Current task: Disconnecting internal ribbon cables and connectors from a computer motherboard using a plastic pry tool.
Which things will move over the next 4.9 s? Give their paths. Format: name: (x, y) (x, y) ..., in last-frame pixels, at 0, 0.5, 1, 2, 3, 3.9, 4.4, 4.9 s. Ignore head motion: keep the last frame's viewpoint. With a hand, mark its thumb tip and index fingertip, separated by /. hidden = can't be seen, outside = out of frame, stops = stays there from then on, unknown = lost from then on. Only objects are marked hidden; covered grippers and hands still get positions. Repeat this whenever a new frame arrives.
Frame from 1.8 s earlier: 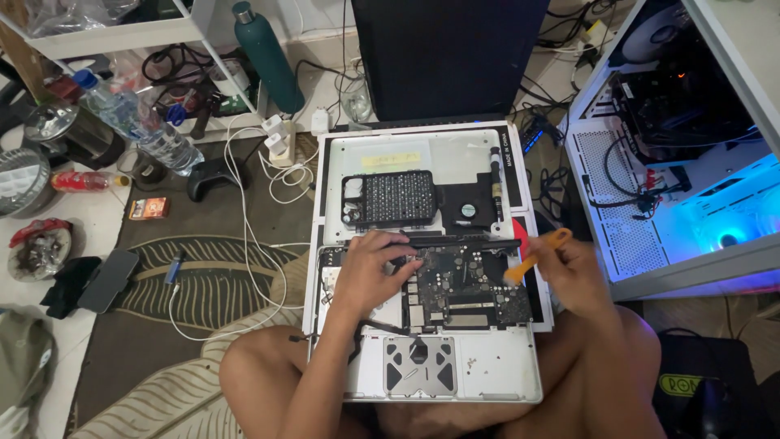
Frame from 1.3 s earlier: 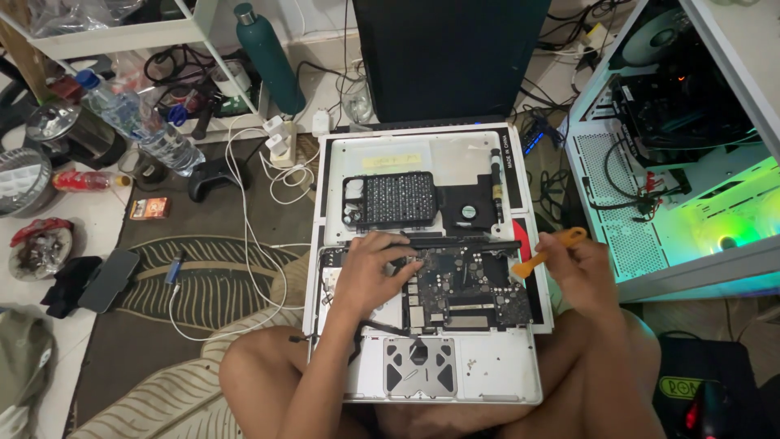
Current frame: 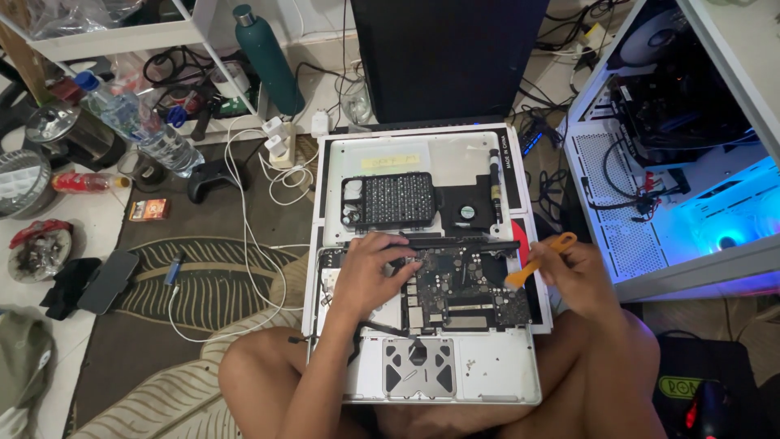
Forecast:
small orange-handled brush: (540, 260) (501, 266) (492, 279) (493, 280) (497, 279) (490, 266) stops
right hand: (535, 248)/(535, 276) (501, 265)/(494, 270) (485, 275)/(484, 286) (487, 275)/(485, 288) (490, 273)/(489, 289) (485, 265)/(483, 277) stops

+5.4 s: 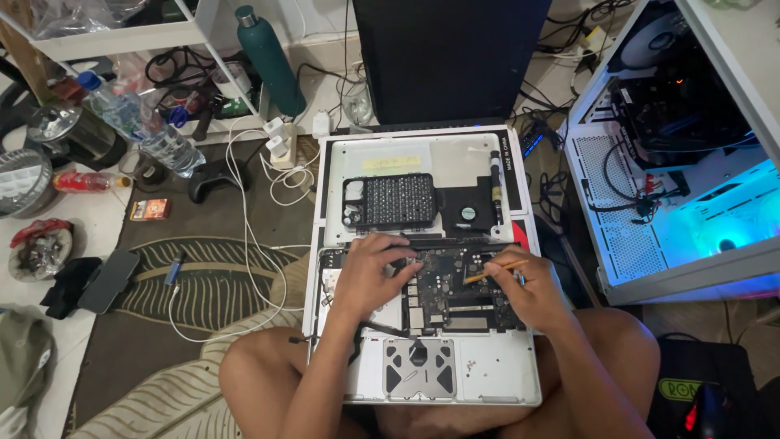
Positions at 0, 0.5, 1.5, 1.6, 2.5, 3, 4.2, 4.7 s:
small orange-handled brush: (494, 272) (494, 272) (497, 275) (489, 267) (473, 280) stops
right hand: (488, 266)/(487, 278) (488, 265)/(488, 279) (491, 269)/(488, 280) (483, 268)/(479, 274) (470, 275)/(466, 286) (472, 274)/(469, 287) (473, 272)/(470, 286) (474, 272)/(474, 284)

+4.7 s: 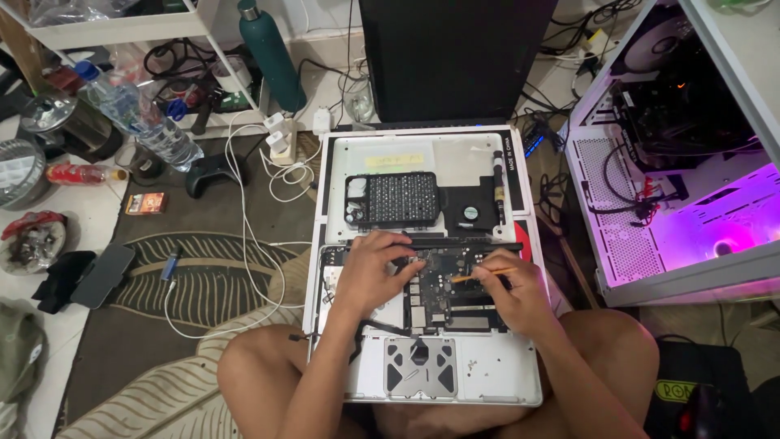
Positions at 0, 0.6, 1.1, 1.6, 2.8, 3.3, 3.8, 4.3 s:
small orange-handled brush: (480, 276) (481, 268) (484, 264) (482, 269) (467, 276) (460, 281) (456, 285) (458, 292)
right hand: (476, 270)/(476, 282) (477, 268)/(472, 277) (479, 264)/(473, 270) (479, 267)/(476, 278) (464, 280)/(459, 286) (457, 287)/(451, 288) (455, 292)/(448, 291) (452, 294)/(451, 304)

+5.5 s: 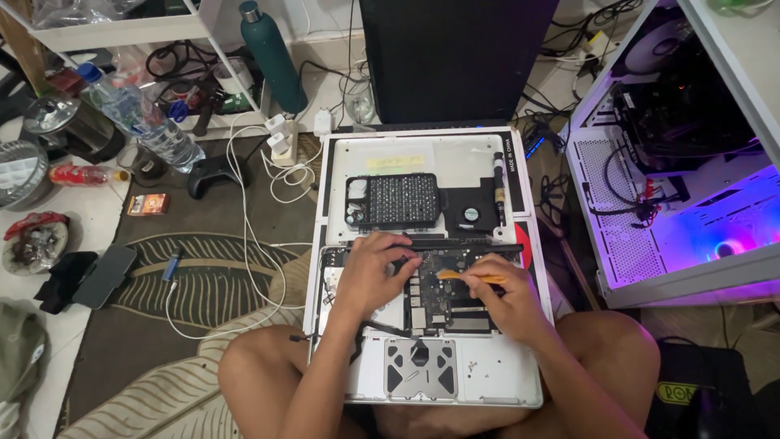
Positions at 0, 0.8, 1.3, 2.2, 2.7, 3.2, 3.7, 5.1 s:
right hand: (467, 281)/(461, 288) (479, 294)/(457, 271) (483, 287)/(457, 285) (487, 276)/(462, 272) stops

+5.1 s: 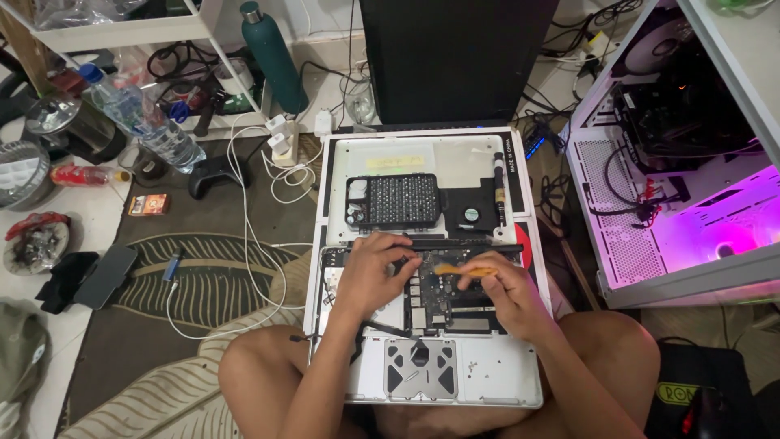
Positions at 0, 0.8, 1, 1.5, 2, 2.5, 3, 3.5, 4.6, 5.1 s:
small orange-handled brush: (464, 271) (459, 271) (456, 269) (453, 270) (453, 269) (462, 267) (469, 270) (471, 269) (489, 255) (493, 254)
right hand: (485, 277)/(463, 274) (480, 275)/(457, 273) (478, 275)/(453, 271) (476, 279)/(451, 271) (475, 279)/(450, 272) (481, 272)/(458, 272) (492, 268)/(466, 272) (489, 268)/(468, 272) (498, 255)/(482, 256) (502, 258)/(487, 259)

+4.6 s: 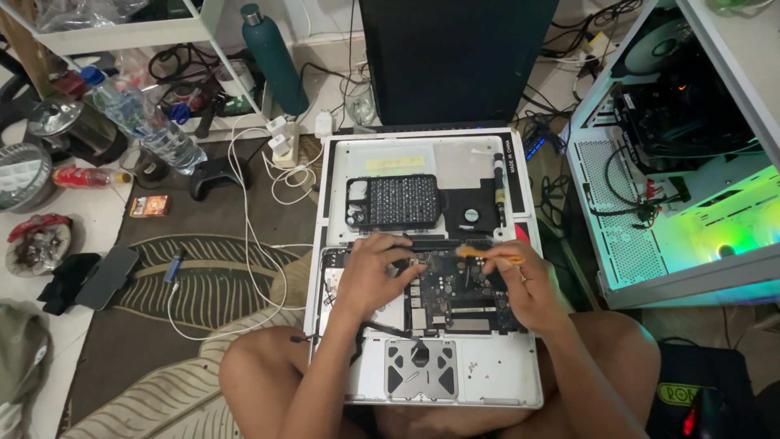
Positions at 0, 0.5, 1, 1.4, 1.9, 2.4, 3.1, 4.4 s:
small orange-handled brush: (489, 255) (493, 254) (500, 254) (513, 248) (533, 247) (518, 247) (553, 233) (498, 262)
right hand: (498, 255)/(482, 256) (502, 257)/(487, 259) (507, 253)/(495, 258) (520, 247)/(507, 250) (545, 237)/(531, 250) (526, 239)/(512, 242) (576, 228)/(557, 233) (502, 260)/(490, 267)

